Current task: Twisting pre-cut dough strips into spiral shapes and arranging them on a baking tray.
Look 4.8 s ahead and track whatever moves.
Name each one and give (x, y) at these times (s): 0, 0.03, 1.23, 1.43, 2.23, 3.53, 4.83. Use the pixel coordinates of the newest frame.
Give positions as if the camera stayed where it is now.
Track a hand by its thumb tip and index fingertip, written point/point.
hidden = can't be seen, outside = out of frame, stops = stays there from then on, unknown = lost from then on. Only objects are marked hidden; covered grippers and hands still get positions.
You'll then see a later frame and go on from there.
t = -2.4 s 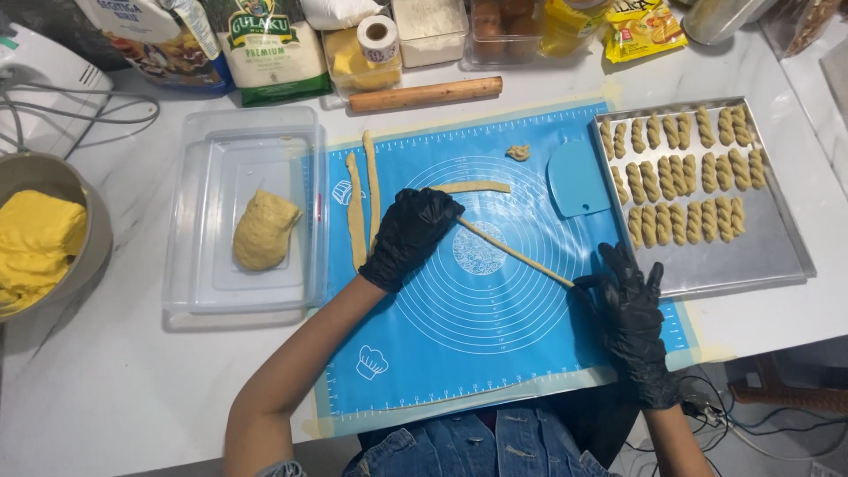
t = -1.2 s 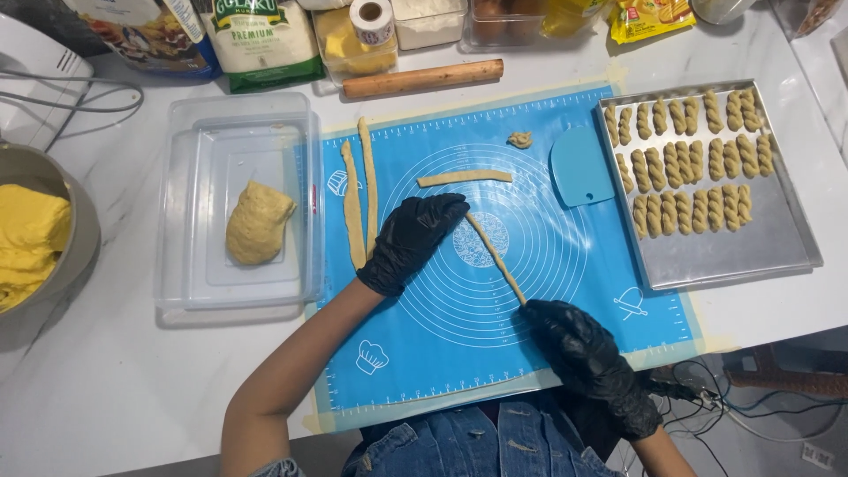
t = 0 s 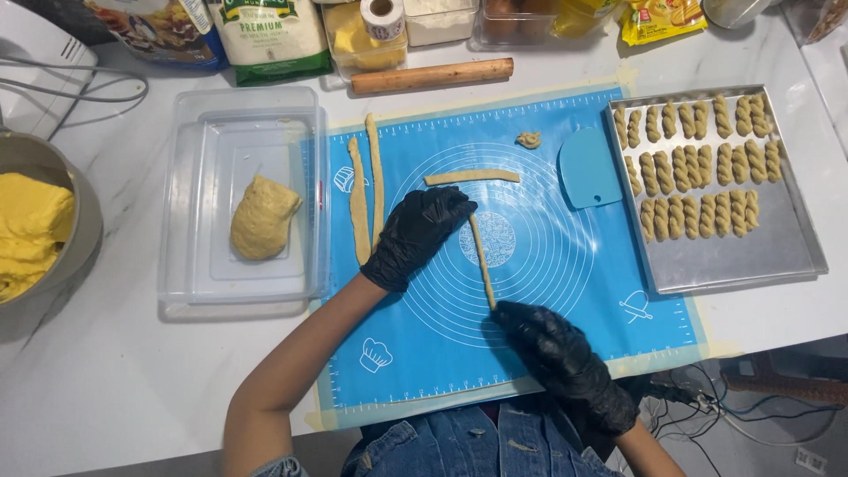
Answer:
twisted dough strip: (484, 261) (487, 267) (470, 257) (470, 253) (495, 231) (493, 209) (496, 225)
left hand: (449, 218)/(473, 198) (448, 218)/(472, 198) (456, 209)/(466, 199) (460, 208)/(469, 199) (492, 237)/(500, 213) (470, 220)/(478, 201) (480, 231)/(489, 191)
right hand: (521, 350)/(513, 326) (525, 344)/(523, 323) (477, 346)/(453, 314) (479, 326)/(461, 302) (510, 229)/(533, 195) (514, 223)/(510, 203) (521, 239)/(515, 219)

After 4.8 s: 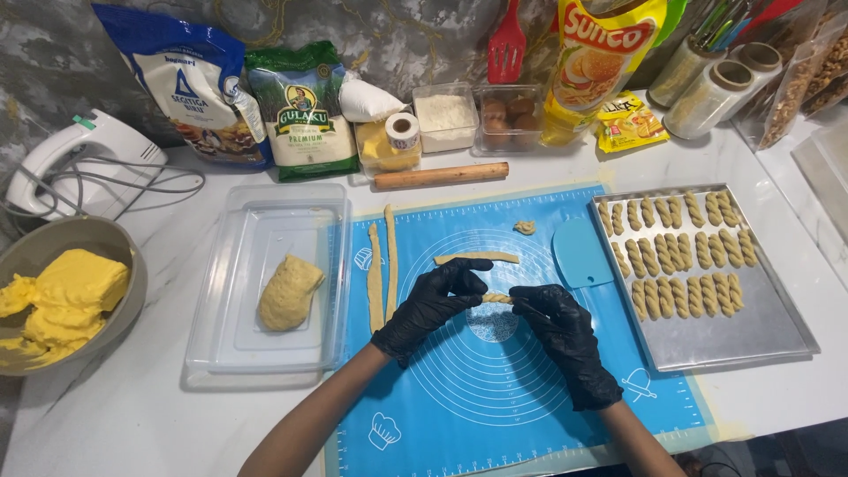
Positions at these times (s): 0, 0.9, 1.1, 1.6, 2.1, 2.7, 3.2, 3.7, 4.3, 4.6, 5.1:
left hand: (482, 303)/(489, 268) (481, 313)/(492, 302) (480, 312)/(495, 302) (481, 314)/(490, 300) (476, 310)/(481, 299) (477, 309)/(479, 300) (479, 308)/(491, 296) (477, 308)/(485, 296) stops
right hand: (520, 311)/(513, 293) (516, 322)/(512, 302) (520, 321)/(513, 301) (517, 321)/(507, 302) (525, 319)/(511, 300) (525, 309)/(512, 290) (527, 302)/(512, 295) (530, 310)/(512, 284) (523, 305)/(509, 297) (573, 261)/(593, 236) (556, 258)/(595, 217)

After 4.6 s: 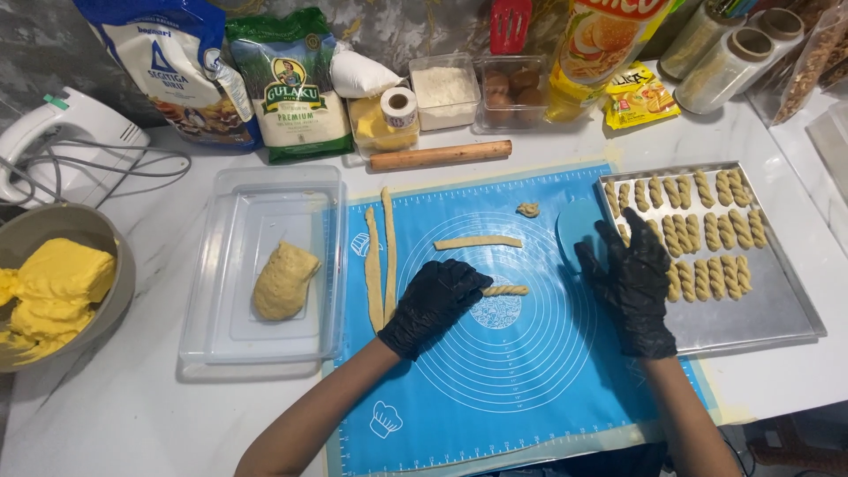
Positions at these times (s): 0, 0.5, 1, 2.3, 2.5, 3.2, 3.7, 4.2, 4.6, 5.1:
teal plastic dough scraper: (580, 235) (581, 233) (570, 235) (492, 258) (489, 246) (570, 277) (582, 274) stops
left hand: (479, 296)/(485, 283) (479, 295)/(485, 282) (482, 297)/(486, 283) (481, 294)/(476, 284) (480, 297)/(475, 288) (496, 243)/(495, 234) (529, 216)/(532, 213) (502, 266)/(507, 251) (494, 290)/(499, 278) (487, 289)/(489, 279)
right hand: (581, 248)/(603, 222) (563, 244)/(605, 202) (545, 253)/(593, 214) (496, 296)/(502, 246) (491, 278)/(498, 229) (586, 276)/(612, 229) (611, 285)/(630, 245) (539, 306)/(529, 277) (532, 295)/(524, 274) (529, 293)/(524, 269)

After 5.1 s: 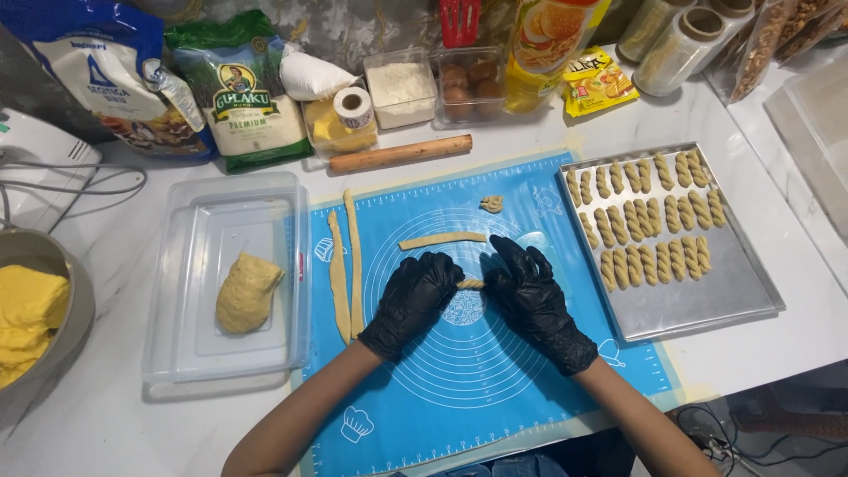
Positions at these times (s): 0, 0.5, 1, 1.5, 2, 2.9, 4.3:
twisted dough strip: (470, 284) (649, 248) (724, 248) (730, 249) (724, 254) stops
plain dough strip: (444, 238) (444, 238) (444, 238) (444, 238) (444, 238) (452, 240) (449, 285)
left hand: (452, 287)/(454, 277) (632, 235)/(651, 227) (724, 226)/(732, 226) (715, 224)/(741, 225) (554, 243)/(570, 225) (419, 256)/(429, 238) (471, 353)/(436, 285)
right hand: (495, 288)/(488, 265) (650, 282)/(661, 267) (728, 274)/(741, 260) (747, 270)/(749, 257) (636, 260)/(637, 238) (494, 242)/(490, 237) (472, 337)/(480, 277)

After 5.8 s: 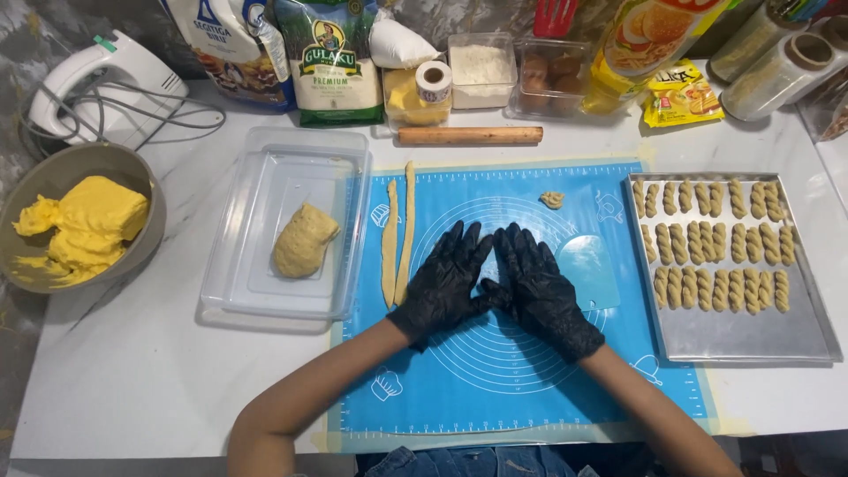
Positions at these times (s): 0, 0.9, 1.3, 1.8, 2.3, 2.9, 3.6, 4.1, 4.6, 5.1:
plain dough strip: (493, 242) (491, 248) (485, 277) (476, 270) (483, 251) (470, 253) (488, 251) (488, 239) (490, 236) (487, 249)
left hand: (500, 299)/(490, 234) (498, 286)/(492, 223) (496, 346)/(484, 267) (500, 338)/(494, 264) (498, 294)/(480, 226) (496, 303)/(490, 235) (482, 316)/(454, 246) (487, 284)/(463, 221) (492, 272)/(472, 208) (492, 316)/(462, 240)
right hand: (489, 288)/(503, 233) (492, 273)/(507, 222) (482, 332)/(497, 272) (481, 318)/(499, 248) (474, 295)/(490, 234) (475, 299)/(498, 238) (499, 303)/(525, 246) (496, 274)/(521, 219) (500, 261)/(521, 207) (496, 301)/(519, 243)

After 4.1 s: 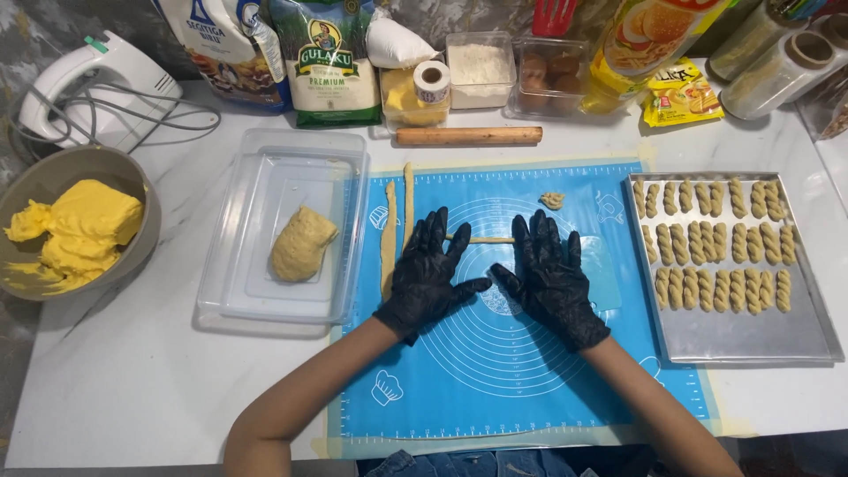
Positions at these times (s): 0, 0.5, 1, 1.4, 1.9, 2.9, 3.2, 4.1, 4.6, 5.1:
plain dough strip: (490, 240) (492, 236) (489, 250) (492, 254) (499, 245) (503, 241) (492, 257) stops
left hand: (488, 284)/(464, 221) (494, 272)/(473, 208) (494, 317)/(463, 240) (490, 314)/(473, 244) (498, 293)/(485, 225) (510, 284)/(499, 218) (508, 317)/(504, 253) (476, 304)/(452, 240) (468, 304)/(444, 241) (466, 300)/(447, 236)
right hand: (497, 274)/(522, 218) (501, 261)/(522, 207) (497, 301)/(521, 243) (499, 307)/(519, 249) (507, 285)/(527, 229) (504, 275)/(521, 222) (500, 316)/(516, 256) (525, 305)/(546, 249) stops

